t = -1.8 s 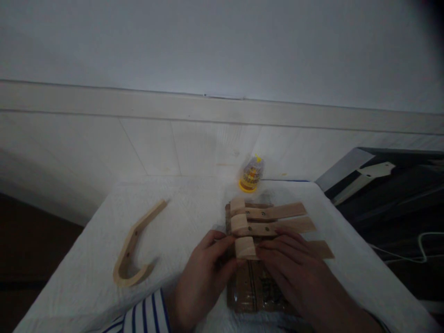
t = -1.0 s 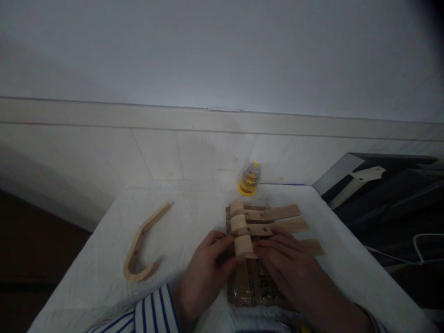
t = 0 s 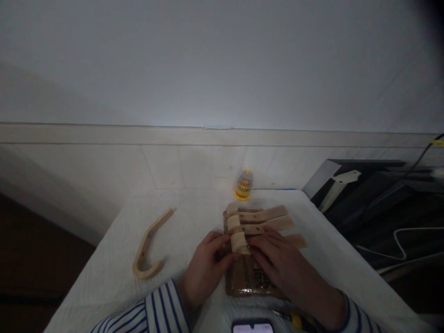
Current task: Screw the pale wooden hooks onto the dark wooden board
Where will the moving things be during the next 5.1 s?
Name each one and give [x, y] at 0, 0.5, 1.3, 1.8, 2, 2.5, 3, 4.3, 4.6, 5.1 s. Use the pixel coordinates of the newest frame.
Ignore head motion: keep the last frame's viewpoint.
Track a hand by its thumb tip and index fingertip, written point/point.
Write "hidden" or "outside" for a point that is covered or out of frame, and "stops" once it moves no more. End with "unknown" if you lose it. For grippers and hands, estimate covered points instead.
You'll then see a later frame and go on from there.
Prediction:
yellow and black screwdriver: [297, 321] [297, 321] [305, 321] [307, 322] [319, 323] [314, 259] [270, 230] [264, 231] stops
pale wooden hook: [257, 244] [258, 247] [273, 259] [270, 257] [268, 255] [263, 255] stops
left hand: [234, 255]/[238, 242] [236, 256]/[237, 240] [241, 258]/[240, 237] [244, 253]/[245, 235] [245, 254]/[247, 239] [242, 256]/[249, 242] stops
right hand: [254, 250]/[245, 249] [272, 253]/[262, 246] outside/[323, 330] outside outside [341, 279]/[330, 255] [271, 228]/[270, 207] [261, 231]/[258, 210] [260, 232]/[257, 211] [260, 235]/[255, 215]

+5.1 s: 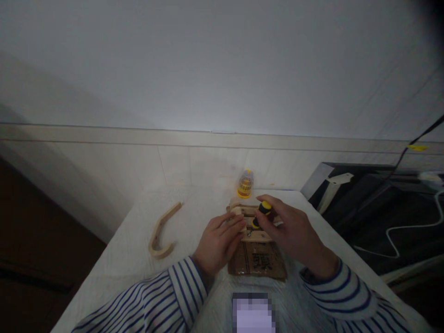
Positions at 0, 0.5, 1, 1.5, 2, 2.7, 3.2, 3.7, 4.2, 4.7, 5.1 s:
left hand: [242, 236]/[248, 224] [258, 228]/[258, 215] [260, 223]/[260, 219] [261, 225]/[262, 218] [261, 225]/[266, 214] [263, 226]/[266, 214] [260, 226]/[264, 222] [260, 226]/[267, 220] stops
right hand: [257, 214]/[254, 200] [259, 214]/[256, 200] [259, 213]/[257, 200] [266, 213]/[260, 193] [264, 213]/[255, 199] [265, 213]/[258, 201] [264, 214]/[259, 202] [262, 214]/[258, 204] [262, 213]/[258, 200] [260, 214]/[255, 201] [260, 213]/[254, 199]

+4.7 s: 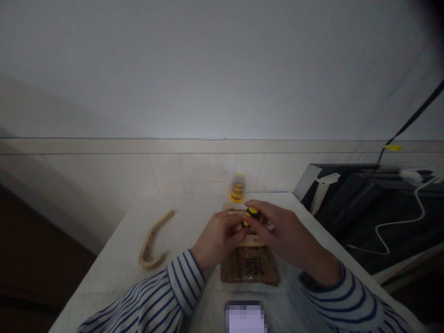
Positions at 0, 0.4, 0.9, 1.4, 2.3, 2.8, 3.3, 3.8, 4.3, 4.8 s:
left hand: [247, 231]/[255, 228] [248, 230]/[257, 226] [249, 226]/[257, 222] [249, 225]/[256, 224] [249, 229]/[254, 222] [249, 228]/[257, 225] [248, 228]/[257, 224] [249, 229]/[258, 226] [250, 229]/[258, 227] [244, 247]/[252, 218]

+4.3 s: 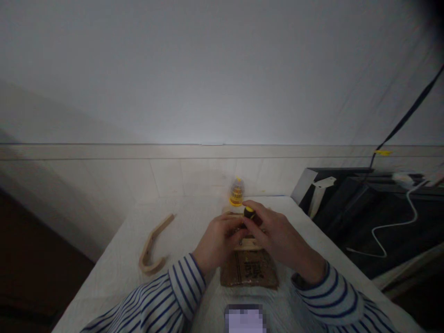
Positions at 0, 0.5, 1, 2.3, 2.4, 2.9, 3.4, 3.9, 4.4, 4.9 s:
left hand: [248, 232]/[256, 230] [243, 250]/[250, 221] [239, 243]/[250, 231] [238, 244]/[249, 233] stops

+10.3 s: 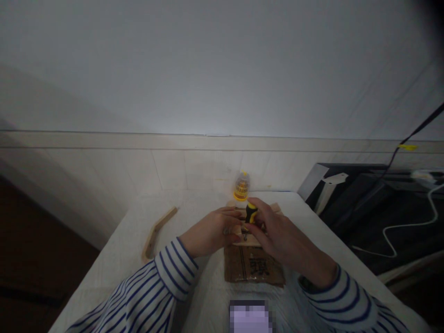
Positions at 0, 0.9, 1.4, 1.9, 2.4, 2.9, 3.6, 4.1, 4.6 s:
pale wooden hook: [254, 240] [254, 242] [255, 241] [254, 241] [255, 241] [254, 237] [250, 226] stops
left hand: [245, 241]/[256, 234] [244, 242]/[254, 233] [244, 241]/[255, 230] [245, 240]/[253, 230] [243, 240]/[257, 224] [244, 239]/[254, 224] [244, 232]/[254, 217] [243, 233]/[251, 220] [242, 232]/[253, 215]

